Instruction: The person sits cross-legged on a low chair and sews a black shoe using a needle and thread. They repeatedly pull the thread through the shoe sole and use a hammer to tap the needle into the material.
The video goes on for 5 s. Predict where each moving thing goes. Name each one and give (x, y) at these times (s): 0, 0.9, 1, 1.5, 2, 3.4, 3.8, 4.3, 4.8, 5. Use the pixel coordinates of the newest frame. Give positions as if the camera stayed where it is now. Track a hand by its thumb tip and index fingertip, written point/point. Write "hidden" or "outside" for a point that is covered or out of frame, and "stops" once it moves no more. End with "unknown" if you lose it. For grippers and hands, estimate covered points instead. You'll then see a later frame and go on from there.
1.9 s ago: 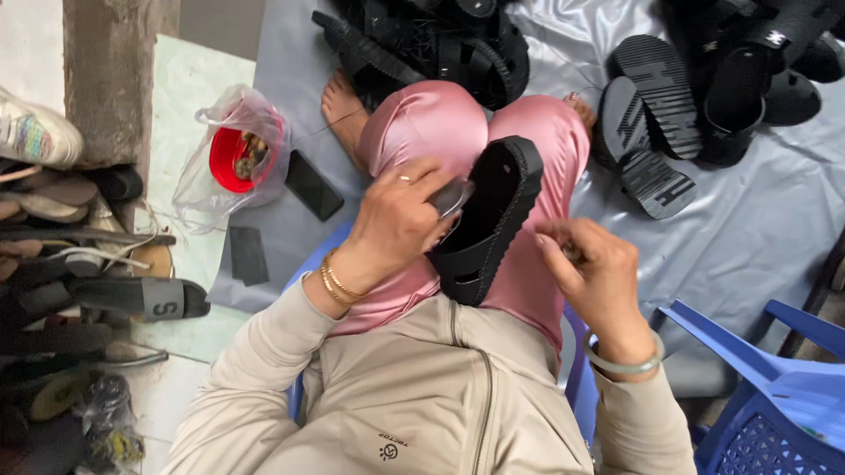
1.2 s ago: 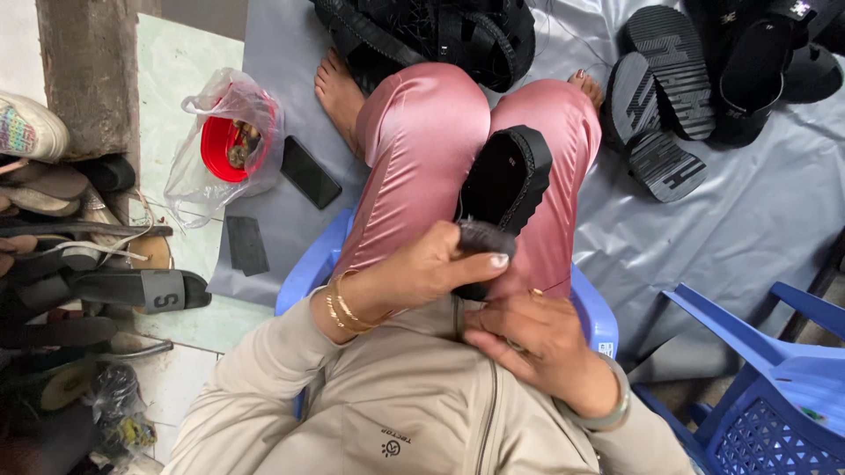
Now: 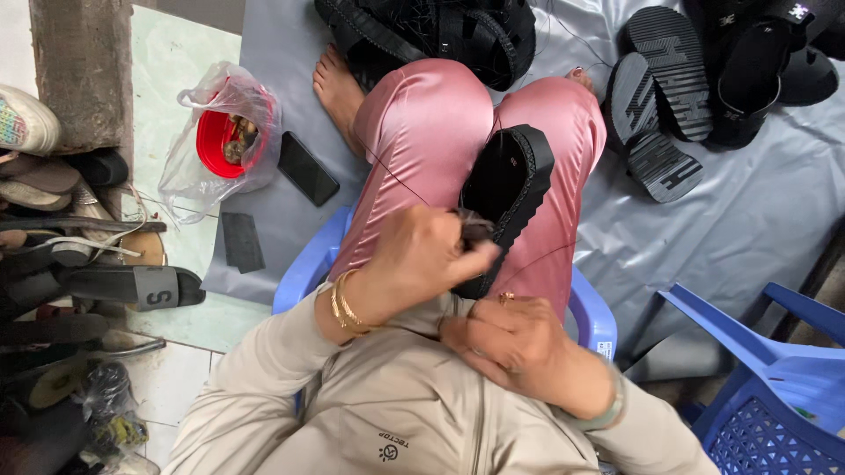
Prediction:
wooden-handled sewing awl: (591, 240) (575, 238) (577, 238) (571, 229) (557, 222) (658, 276) (627, 264) (542, 247) (572, 235) (585, 230)
black sewing thread: (544, 257) (379, 154) (379, 154) (379, 154) (379, 154) (564, 226) (473, 165) (450, 152) (612, 205) (548, 219)
left hand: (486, 243)/(439, 250) (509, 253)/(505, 135) (511, 247)/(520, 130) (511, 237)/(514, 132) (502, 233)/(488, 157) (509, 206)/(485, 186) (438, 113)/(426, 79) (525, 267)/(491, 260) (418, 243)/(365, 235) (488, 152)/(509, 145)
right hand: (464, 334)/(458, 326) (568, 256)/(540, 212) (579, 256)/(541, 213) (572, 249)/(535, 204) (545, 241)/(529, 208) (663, 292)/(642, 233) (599, 272)/(596, 265) (541, 239)/(513, 215) (764, 217)/(797, 187) (584, 226)/(593, 193)

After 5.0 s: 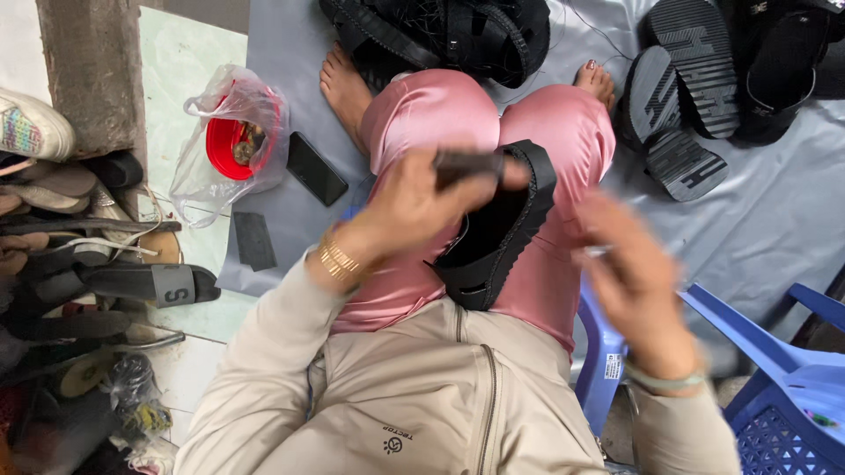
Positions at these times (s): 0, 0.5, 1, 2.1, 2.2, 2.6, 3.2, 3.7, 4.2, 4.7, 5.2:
wooden-handled sewing awl: (594, 251) (586, 254) (588, 252) (573, 237) (567, 237) (537, 223) (532, 221) (538, 226) (586, 254) (643, 286) (551, 291)
black sewing thread: (554, 240) (472, 144) (412, 179) (383, 167) (383, 167) (410, 185) (421, 189) (493, 221) (609, 245) (445, 160) (447, 165)
left hand: (489, 178)/(512, 169) outside/(444, 20) (176, 87)/(186, 89) (524, 243)/(525, 141) (522, 246)/(523, 146) (474, 279)/(493, 249) (447, 251)/(447, 250) (484, 238)/(503, 181) (517, 226)/(499, 199) (389, 121)/(385, 86) (545, 325)/(516, 303)
right hand: (594, 245)/(603, 213) (559, 234)/(574, 266) (584, 265)/(572, 216) (580, 257)/(550, 215) (567, 248)/(548, 217) (547, 245)/(542, 202) (546, 233)/(540, 200) (560, 241)/(544, 204) (704, 314)/(679, 249) (603, 301)/(614, 277) (553, 282)/(519, 251)

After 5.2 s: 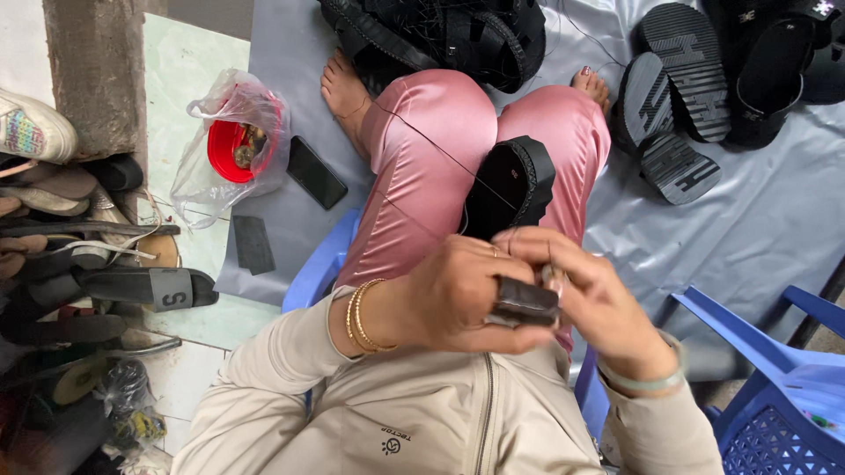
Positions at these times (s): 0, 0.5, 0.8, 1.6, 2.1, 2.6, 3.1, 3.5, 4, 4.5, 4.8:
black slide sandal: (507, 195) (507, 195) (507, 195) (507, 195) (507, 195) (501, 212) (504, 219) (506, 208) (506, 208) (503, 221) (505, 216)
wooden-handled sewing awl: (551, 280) (580, 258) (596, 247) (656, 226) (571, 231) (595, 236) (567, 223) (541, 210) (535, 206) (642, 248) (594, 292)
black sewing thread: (449, 158) (545, 243) (536, 231) (435, 174) (467, 196) (392, 169) (392, 169) (388, 190) (498, 214) (583, 227) (582, 230)
left hand: (545, 309)/(517, 289) (445, 234)/(409, 238) (450, 70)/(474, 75) (333, 150)/(333, 147) (445, 189)/(429, 126) (526, 233)/(524, 133) (526, 234)/(525, 139) (481, 254)/(498, 219) (493, 228)/(488, 210) (518, 212)/(511, 190) (485, 182)/(481, 164)
right hand: (552, 271)/(519, 242) (818, 217)/(815, 249) (562, 234)/(558, 233) (634, 228)/(633, 191) (573, 246)/(552, 201) (616, 248)/(556, 202) (575, 233)/(552, 205) (548, 224)/(550, 191) (553, 215)/(542, 190) (671, 279)/(628, 211) (624, 317)/(598, 274)

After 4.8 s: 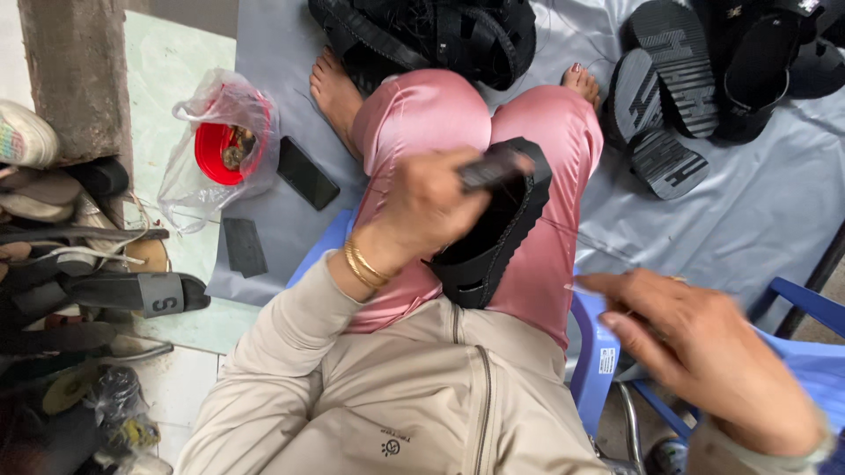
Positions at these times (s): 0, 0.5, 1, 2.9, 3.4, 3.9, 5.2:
wooden-handled sewing awl: (588, 293) (655, 234) (571, 259) (692, 243) (564, 222) (593, 223) (573, 213)
black sewing thread: (574, 231) (499, 196) (457, 163) (596, 228) (427, 167) (384, 129) (512, 210)
left hand: (477, 184)/(473, 167) (408, 132)/(377, 152) (478, 216)/(448, 217) (542, 235)/(492, 220) (251, 128)/(227, 110) (523, 233)/(517, 140) (498, 234)/(511, 199)
right hand: (618, 317)/(591, 275) (638, 230)/(647, 204) (554, 234)/(550, 239) (655, 214)/(649, 230) (573, 248)/(549, 198) (587, 234)/(548, 196) (573, 233)/(548, 183)

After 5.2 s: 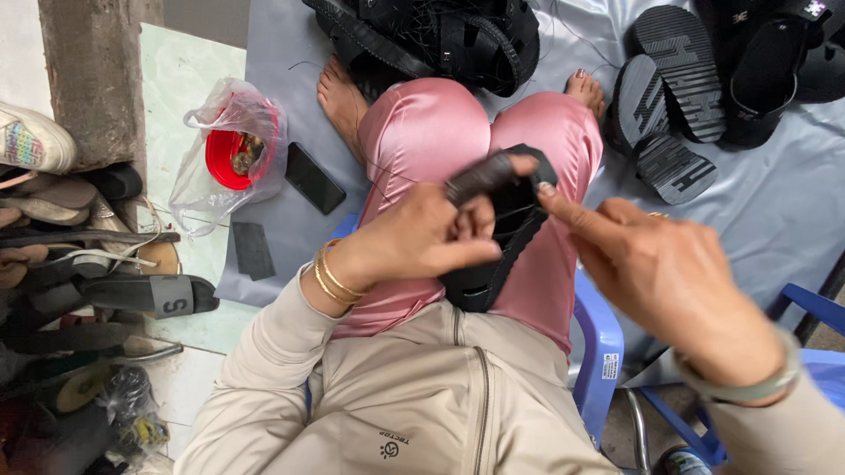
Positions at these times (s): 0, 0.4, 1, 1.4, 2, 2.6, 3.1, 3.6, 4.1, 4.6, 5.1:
black slide sandal: (506, 227) (495, 240) (495, 236) (495, 236) (495, 236) (495, 236) (495, 236) (488, 226) (491, 223) (491, 229) (498, 233)
wooden-handled sewing awl: (568, 222) (580, 233) (601, 251) (605, 246) (611, 239) (656, 291) (602, 240) (548, 216) (559, 220) (538, 212) (532, 208)
black sewing thread: (508, 219) (576, 230) (466, 164) (498, 187) (548, 220) (493, 173) (442, 184) (392, 135) (392, 135) (392, 135) (398, 154)
left hand: (494, 242)/(507, 208) (515, 209)/(506, 192) (485, 220)/(457, 213) (500, 228)/(521, 191) (482, 57)/(505, 46) outside/(427, 13) (177, 97)/(165, 91) (518, 244)/(507, 145) (526, 239)/(517, 148) (521, 241)/(517, 153) (497, 230)/(483, 205)
right hand: (569, 241)/(544, 193) (711, 293)/(682, 225) (559, 243)/(559, 239) (684, 239)/(689, 190) (570, 227)/(565, 223) (715, 255)/(693, 282) (599, 246)/(589, 192) (576, 251)/(548, 197) (579, 241)/(554, 201) (563, 230)/(551, 209) (557, 226)/(543, 197)

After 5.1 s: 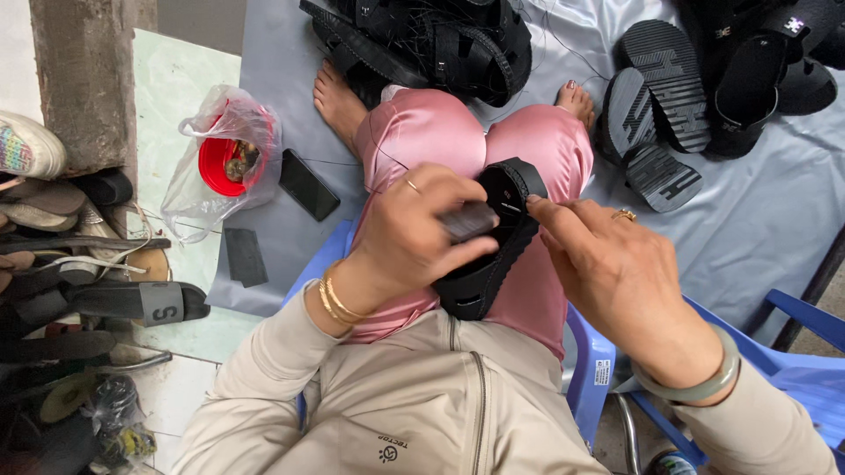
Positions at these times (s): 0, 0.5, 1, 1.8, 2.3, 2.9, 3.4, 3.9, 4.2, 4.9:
black slide sandal: (498, 241) (498, 241) (498, 241) (498, 241) (498, 241) (498, 241) (498, 241) (498, 241) (498, 272) (491, 271)
wooden-handled sewing awl: (528, 215) (525, 214) (530, 214) (640, 256) (631, 236) (622, 215) (581, 280) (630, 182) (575, 213) hidden
black sewing thread: (396, 161) (385, 193) (495, 217) (456, 167) (448, 167) (551, 239) (484, 140) (422, 173) (303, 179) (413, 253)
left hand: (494, 237)/(481, 212) (476, 258)/(477, 234) (493, 230)/(503, 186) (433, 145)/(417, 129) (557, 306)/(563, 271) (505, 190)/(491, 206) outside/(456, 6) (23, 82)/(34, 72) outside/(3, 217) (358, 257)/(337, 200)
right hand: (553, 232)/(539, 204) (550, 232)/(538, 204) (550, 231)/(538, 204) (607, 265)/(605, 247) (555, 286)/(525, 252) (636, 215)/(632, 183) (616, 232)/(609, 264) (577, 165)/(571, 149) (537, 228)/(526, 196) (593, 280)/(585, 248)

